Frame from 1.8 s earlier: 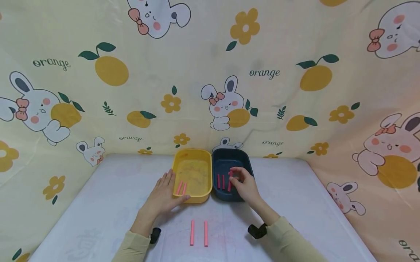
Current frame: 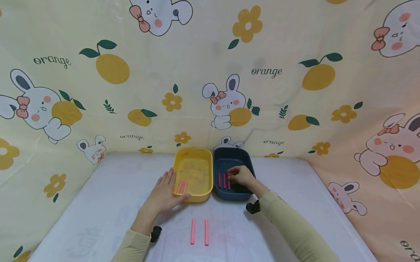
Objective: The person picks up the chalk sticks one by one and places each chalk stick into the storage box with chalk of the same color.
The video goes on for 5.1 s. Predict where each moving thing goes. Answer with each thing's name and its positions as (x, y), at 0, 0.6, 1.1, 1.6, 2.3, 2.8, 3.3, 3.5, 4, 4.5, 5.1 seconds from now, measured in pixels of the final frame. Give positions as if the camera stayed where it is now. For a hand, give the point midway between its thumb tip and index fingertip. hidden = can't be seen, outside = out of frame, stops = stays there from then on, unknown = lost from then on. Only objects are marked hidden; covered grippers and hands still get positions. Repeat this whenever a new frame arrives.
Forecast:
right hand: (232, 175) (231, 177) (232, 174) (233, 168) (225, 170) (220, 184) (216, 205) (212, 215) (208, 228) (206, 230) (204, 229)

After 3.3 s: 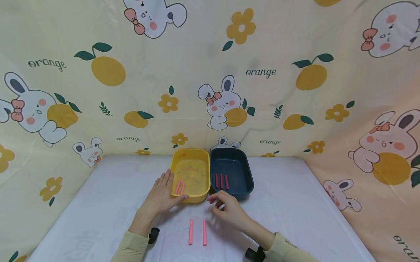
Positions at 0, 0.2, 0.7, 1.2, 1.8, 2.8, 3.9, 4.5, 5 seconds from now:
pink chalk stick: (204, 233) (204, 233) (204, 233) (204, 233) (204, 233) (203, 234) (204, 221) (206, 208) (205, 199)
right hand: (213, 205) (209, 215) (205, 228) (203, 230) (202, 229) (203, 230) (205, 211) (208, 198) (208, 189)

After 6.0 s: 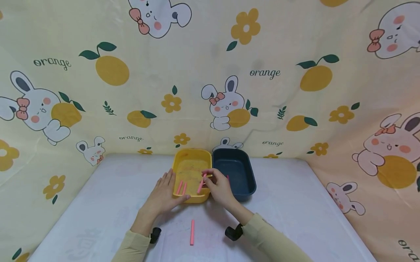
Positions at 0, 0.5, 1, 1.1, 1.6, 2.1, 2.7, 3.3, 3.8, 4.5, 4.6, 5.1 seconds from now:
pink chalk stick: (201, 184) (197, 186) (193, 188) stops
right hand: (206, 175) (201, 177) (196, 182) stops

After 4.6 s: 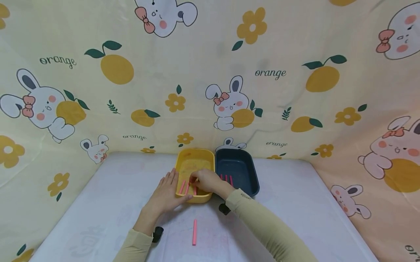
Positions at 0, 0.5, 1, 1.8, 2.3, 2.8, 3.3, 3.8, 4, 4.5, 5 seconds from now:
right hand: (196, 184) (196, 184) (197, 184) (207, 199) (204, 217) (198, 228) (196, 231) stops

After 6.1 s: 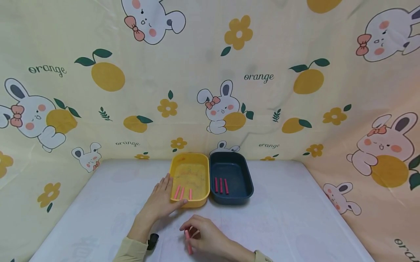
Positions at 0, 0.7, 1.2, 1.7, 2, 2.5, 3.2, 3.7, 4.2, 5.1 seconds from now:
pink chalk stick: (188, 242) (188, 241) (192, 229) (200, 208) (201, 199) (198, 190) stops
right hand: (187, 236) (188, 237) (190, 222) (201, 200) (204, 189) (202, 182) (200, 181) (200, 185) stops

